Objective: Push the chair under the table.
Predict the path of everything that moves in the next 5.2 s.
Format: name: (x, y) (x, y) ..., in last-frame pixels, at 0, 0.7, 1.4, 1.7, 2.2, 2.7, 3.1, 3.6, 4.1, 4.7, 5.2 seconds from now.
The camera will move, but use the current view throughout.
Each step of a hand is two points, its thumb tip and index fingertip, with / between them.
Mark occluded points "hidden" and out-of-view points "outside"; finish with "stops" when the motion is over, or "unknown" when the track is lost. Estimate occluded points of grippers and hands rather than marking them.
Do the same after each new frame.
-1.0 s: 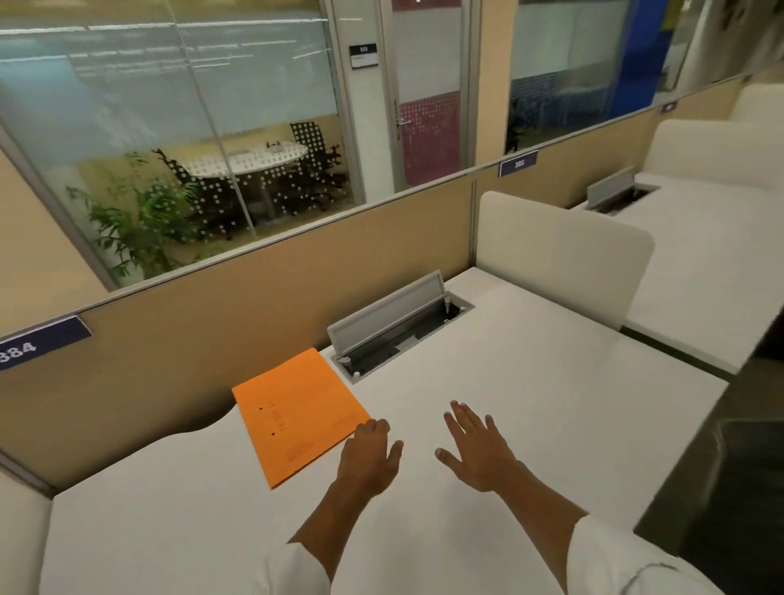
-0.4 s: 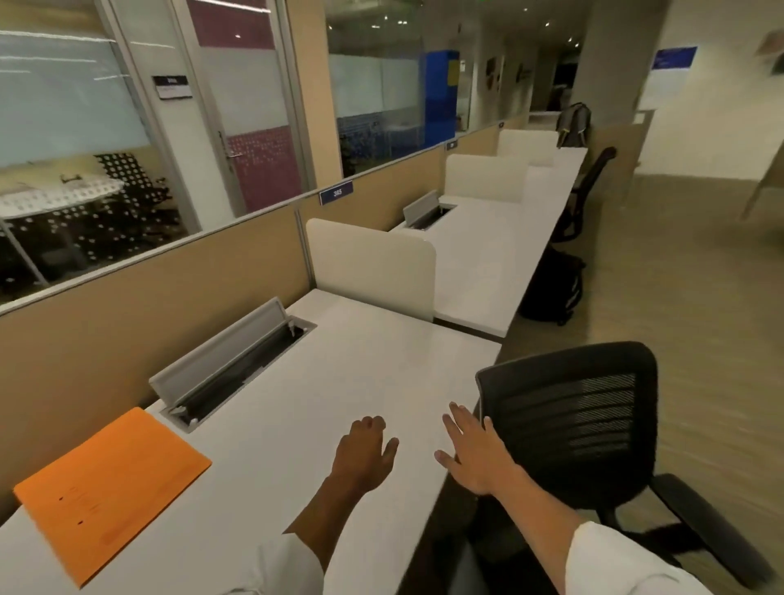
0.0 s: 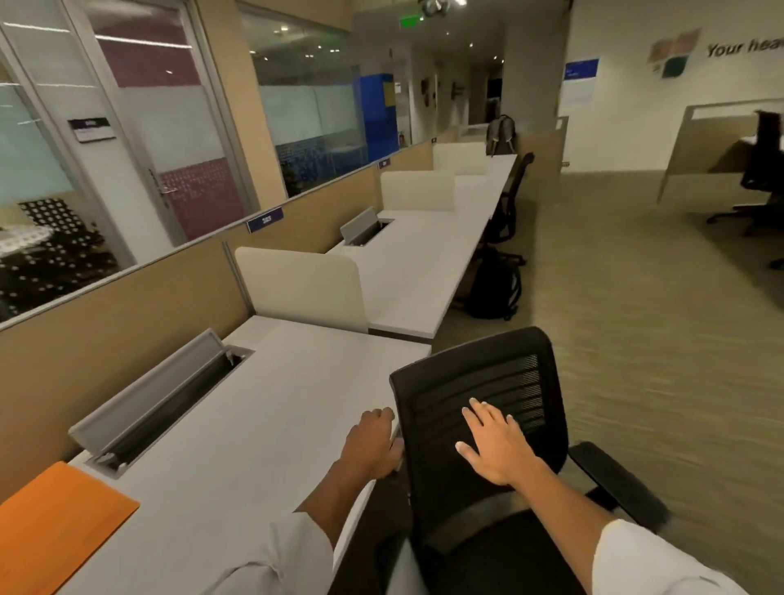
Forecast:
black mesh office chair: (496, 472) (496, 472) (478, 456) (472, 463) (478, 508) (488, 575) outside outside outside outside outside
left hand: (403, 436)/(393, 412) (415, 393)/(414, 360) (399, 417)/(399, 376) (386, 455)/(375, 410) (397, 594)/(362, 558) outside outside/(393, 566) outside outside outside outside
right hand: (458, 442)/(465, 405) (462, 383)/(476, 359) (400, 376)/(448, 359) (374, 412)/(420, 379) (347, 530)/(377, 452) outside/(378, 541) outside outside outside outside outside

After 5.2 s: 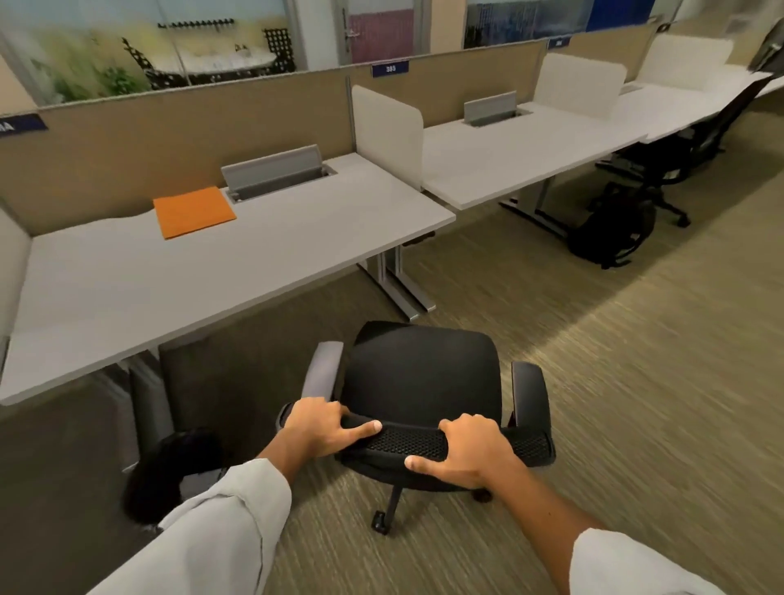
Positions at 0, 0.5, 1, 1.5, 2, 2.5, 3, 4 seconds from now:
black mesh office chair: (419, 411) (482, 421) (501, 431) (456, 403) (377, 350) (326, 318) (309, 298) (277, 279)
left hand: (381, 425)/(346, 425) (469, 455)/(416, 466) (507, 471)/(451, 507) (456, 430)/(409, 462) (380, 364)/(339, 389) (327, 317)/(293, 349) (293, 292)/(267, 312) (255, 271)/(234, 290)
right hand: (406, 465)/(445, 439) (507, 478)/(516, 439) (549, 479)/(548, 432) (491, 441)/(498, 403) (406, 372)/(426, 348) (348, 325)/(366, 312) (315, 298)/(335, 292) (277, 276)/(307, 274)

